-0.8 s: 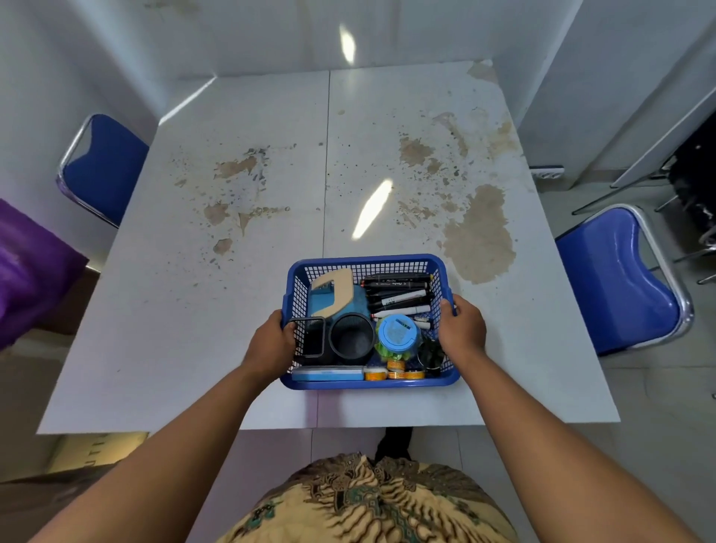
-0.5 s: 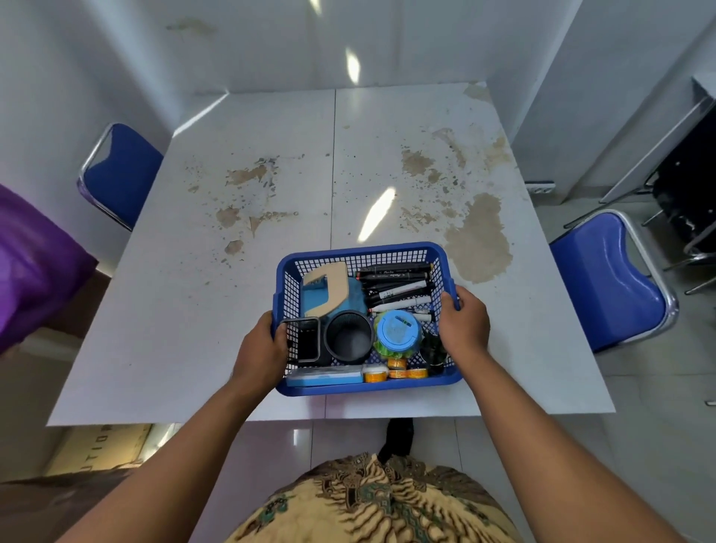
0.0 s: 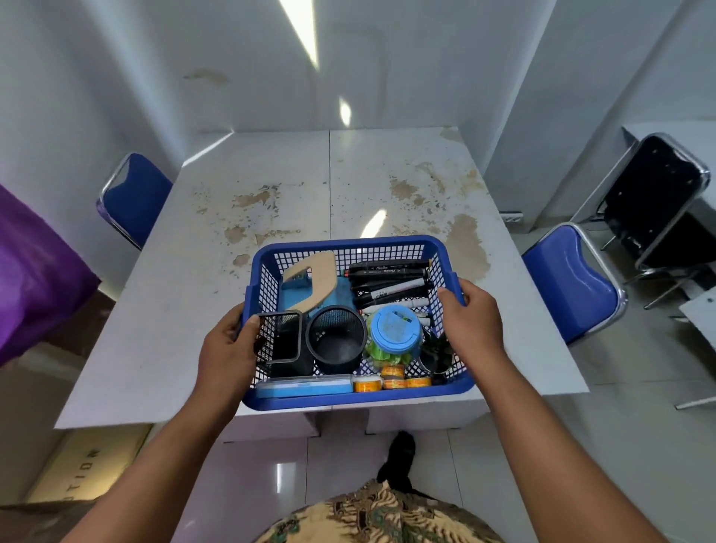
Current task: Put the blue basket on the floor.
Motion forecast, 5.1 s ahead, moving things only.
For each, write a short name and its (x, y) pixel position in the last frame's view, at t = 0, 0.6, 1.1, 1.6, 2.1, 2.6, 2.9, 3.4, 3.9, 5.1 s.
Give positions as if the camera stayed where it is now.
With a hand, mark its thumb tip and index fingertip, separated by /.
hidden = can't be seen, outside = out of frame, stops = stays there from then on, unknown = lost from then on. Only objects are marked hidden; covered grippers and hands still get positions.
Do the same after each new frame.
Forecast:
blue plastic basket of stationery: (354, 322) (388, 354) (582, 380) outside outside outside outside outside (670, 127) (514, 212)
left hand: (253, 315)/(261, 301) (267, 327)/(281, 315) (458, 355)/(450, 336) (641, 351)/(631, 331) (652, 260)/(643, 250) (660, 208)/(648, 200) (677, 185)/(674, 177) (692, 158)/(681, 152) (617, 125)/(606, 123) (481, 214)/(482, 213)
right hand: (444, 289)/(437, 301) (496, 321)/(488, 322) (688, 342)/(687, 335) outside outside outside outside outside (703, 109)/(701, 105) (535, 195)/(532, 198)

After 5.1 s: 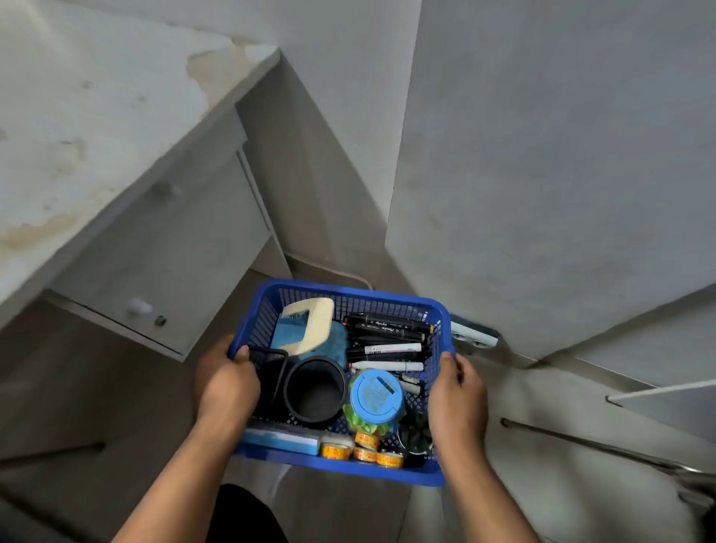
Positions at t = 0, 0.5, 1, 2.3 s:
blue plastic basket of stationery: (342, 381) (332, 366) (333, 368) (331, 351)
left hand: (239, 348)/(249, 345) (263, 339)/(263, 343) (275, 348)/(283, 342) (300, 340)/(286, 334)
right hand: (450, 353)/(440, 356) (397, 351)/(391, 362) (376, 379)/(376, 373) (369, 361)/(391, 345)

